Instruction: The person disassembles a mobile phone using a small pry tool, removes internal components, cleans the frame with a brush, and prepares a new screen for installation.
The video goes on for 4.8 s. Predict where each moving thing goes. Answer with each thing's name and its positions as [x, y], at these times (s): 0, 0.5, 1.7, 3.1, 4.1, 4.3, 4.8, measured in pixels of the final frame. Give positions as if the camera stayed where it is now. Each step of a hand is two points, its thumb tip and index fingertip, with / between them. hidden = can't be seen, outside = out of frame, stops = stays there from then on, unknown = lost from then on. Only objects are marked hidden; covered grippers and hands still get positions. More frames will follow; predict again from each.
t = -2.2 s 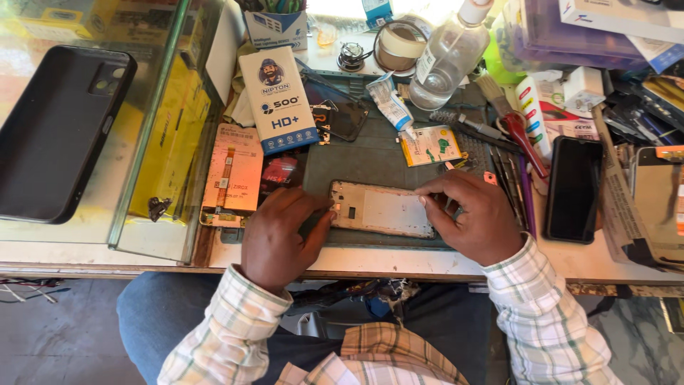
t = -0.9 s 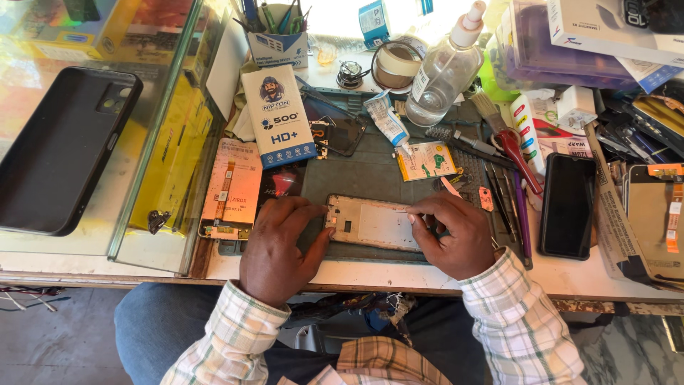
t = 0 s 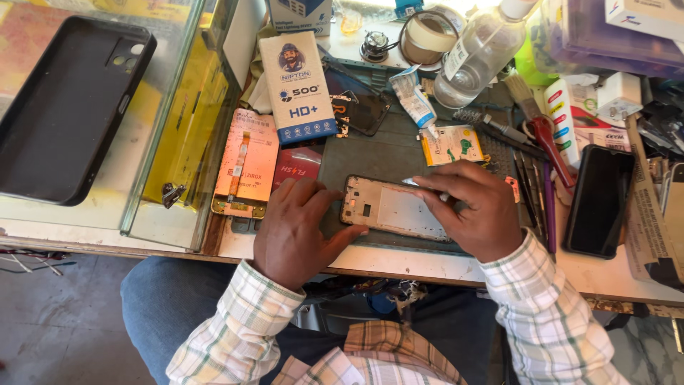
beige phone frame: [395, 209] [386, 206] [382, 206] [370, 204] [363, 203] stops
small metal pry blade: [410, 182] [361, 189] [359, 178] [348, 212] [350, 216] [349, 220] [346, 220]
left hand: [360, 231]/[336, 197] [360, 229]/[334, 203] [358, 230]/[334, 206] [331, 221]/[336, 201] stops
right hand: [420, 194]/[419, 179] [374, 191]/[368, 179] [365, 185]/[371, 182] [360, 216]/[358, 208] [359, 218]/[359, 209] stops

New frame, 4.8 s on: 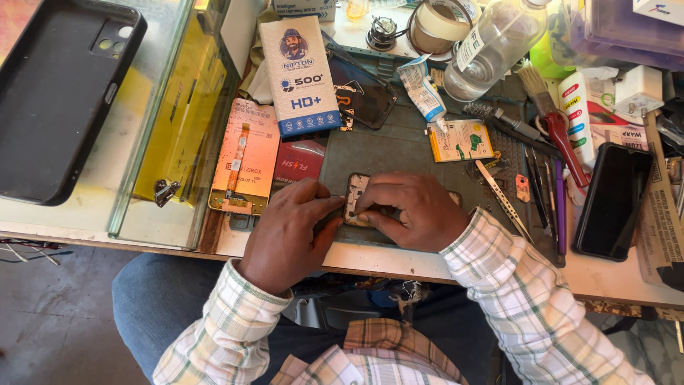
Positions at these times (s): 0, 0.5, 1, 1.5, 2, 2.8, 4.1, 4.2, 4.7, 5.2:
beige phone frame: [370, 201] [371, 201] [371, 201] [368, 199] [363, 200] [363, 202] [387, 209] stops
small metal pry blade: [352, 218] [353, 219] [357, 212] [357, 216] [358, 217] [358, 218] [376, 179] stops
left hand: [337, 222]/[342, 200] [337, 222]/[343, 200] [338, 223]/[343, 201] [338, 222]/[341, 201] [337, 224]/[341, 202] [338, 226]/[342, 206] [364, 258]/[356, 193] [372, 277]/[366, 202] [367, 289]/[365, 202] [367, 287]/[366, 203]
right hand: [369, 219]/[365, 210] [368, 220]/[366, 211] [367, 217]/[370, 210] [368, 218]/[367, 210] [368, 220]/[367, 213] [366, 217]/[369, 210] [384, 183]/[389, 178] [384, 183]/[390, 179] [388, 182]/[394, 178] [385, 178]/[389, 174]

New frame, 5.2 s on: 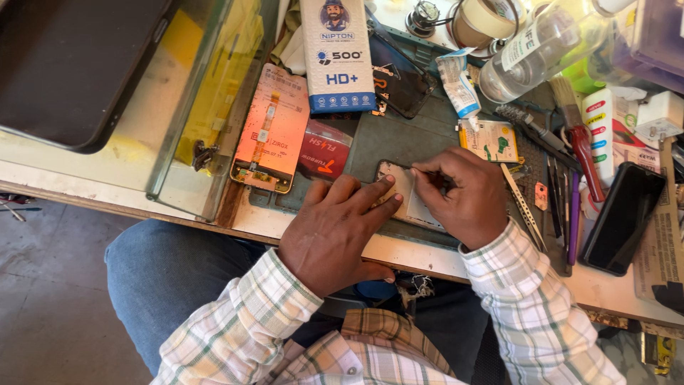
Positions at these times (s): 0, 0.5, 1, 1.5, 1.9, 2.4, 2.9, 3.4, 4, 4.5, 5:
beige phone frame: [419, 201] [433, 201] [438, 203] stops
small metal pry blade: [407, 168] [449, 171] [643, 253] [642, 250] [641, 247] hidden hidden hidden hidden hidden [477, 195]
left hand: [387, 283]/[397, 196] [394, 282]/[402, 198] stops
right hand: [417, 172]/[422, 169] [463, 181]/[468, 177] [668, 252]/[668, 259] [658, 243]/[658, 253] [648, 246]/[644, 254] [672, 250]/[662, 258] [664, 242]/[654, 253] [674, 251]/[664, 258] [656, 243]/[649, 252] [615, 233]/[621, 240] [485, 204]/[490, 193]

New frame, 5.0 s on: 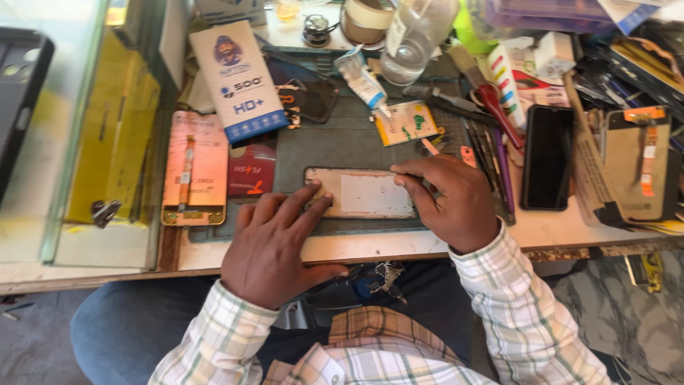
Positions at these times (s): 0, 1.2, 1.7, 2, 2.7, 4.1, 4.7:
beige phone frame: [363, 194] [350, 199] [356, 195] [359, 197] stops
small metal pry blade: [389, 173] [324, 170] [357, 171] [378, 159] [427, 179] [387, 177] [418, 181]
left hand: [342, 277]/[324, 196] [342, 280]/[322, 197] [341, 279]/[323, 197] [348, 280]/[321, 195] [343, 226]/[327, 163] [348, 221]/[324, 168] [349, 220]/[325, 167]
right hand: [399, 180]/[399, 169] [332, 172]/[338, 167] [363, 170]/[367, 166] [387, 164]/[386, 156] [431, 181]/[434, 176] [394, 177]/[400, 177] [423, 179]/[430, 179]

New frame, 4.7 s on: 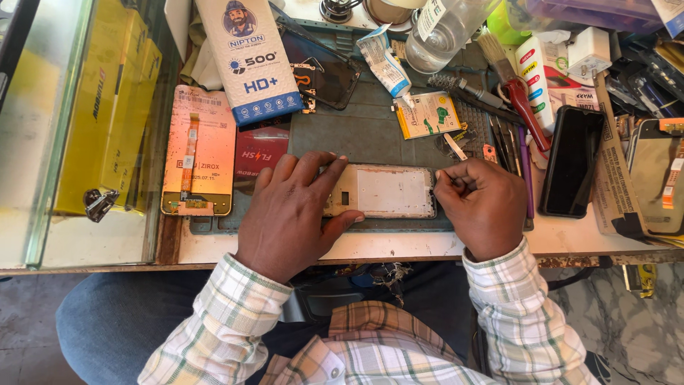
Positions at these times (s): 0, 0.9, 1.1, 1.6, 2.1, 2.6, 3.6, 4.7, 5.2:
beige phone frame: [379, 191] [376, 194] [374, 194] [373, 193] [373, 194] [372, 193] [379, 194] [426, 255] [365, 216]
small metal pry blade: [434, 178] [424, 174] [420, 173] [419, 171] [421, 172] [423, 172] hidden hidden hidden
left hand: [361, 217]/[338, 157] [364, 230]/[340, 161] [363, 228]/[339, 163] [364, 229]/[340, 162] [363, 231]/[339, 164] [363, 231]/[338, 164] [360, 228]/[331, 148] [339, 264]/[350, 204] [295, 214]/[320, 188]
right hand: [440, 176]/[448, 177] [431, 174]/[437, 177] [425, 173]/[433, 177] [423, 172]/[433, 177] [428, 173]/[441, 186] [426, 172]/[435, 178] [463, 170]/[475, 135] [485, 293]/[519, 200] [513, 149]/[527, 111]

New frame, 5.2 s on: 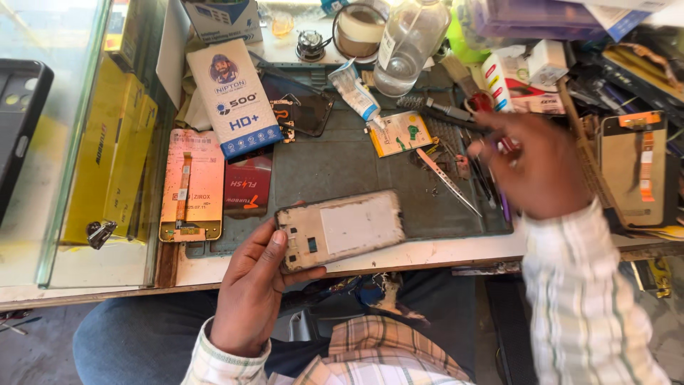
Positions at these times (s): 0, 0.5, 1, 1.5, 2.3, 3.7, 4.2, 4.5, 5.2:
beige phone frame: [341, 230] [339, 225] [337, 226] [343, 231] [353, 235] [318, 218] [332, 210] [334, 205] [343, 199]
purple toothbrush: [504, 205] [497, 178] [525, 170] [512, 158] [405, 190] [431, 232] [365, 259] [370, 250] [353, 274]
left hand: [275, 233]/[300, 209] [281, 235]/[300, 208] [281, 235]/[301, 208] [289, 237]/[309, 214] [293, 240]/[312, 220] [254, 232]/[274, 210] [266, 233]/[283, 207] [277, 232]/[291, 202] [281, 233]/[301, 207]
right hand: [470, 156]/[476, 122] [500, 174]/[508, 171] [538, 180]/[545, 178] [553, 187]/[542, 182] [408, 194]/[419, 193] [440, 236]/[449, 236] [393, 256]/[399, 256] [383, 261]/[393, 266] [366, 268]/[382, 274]

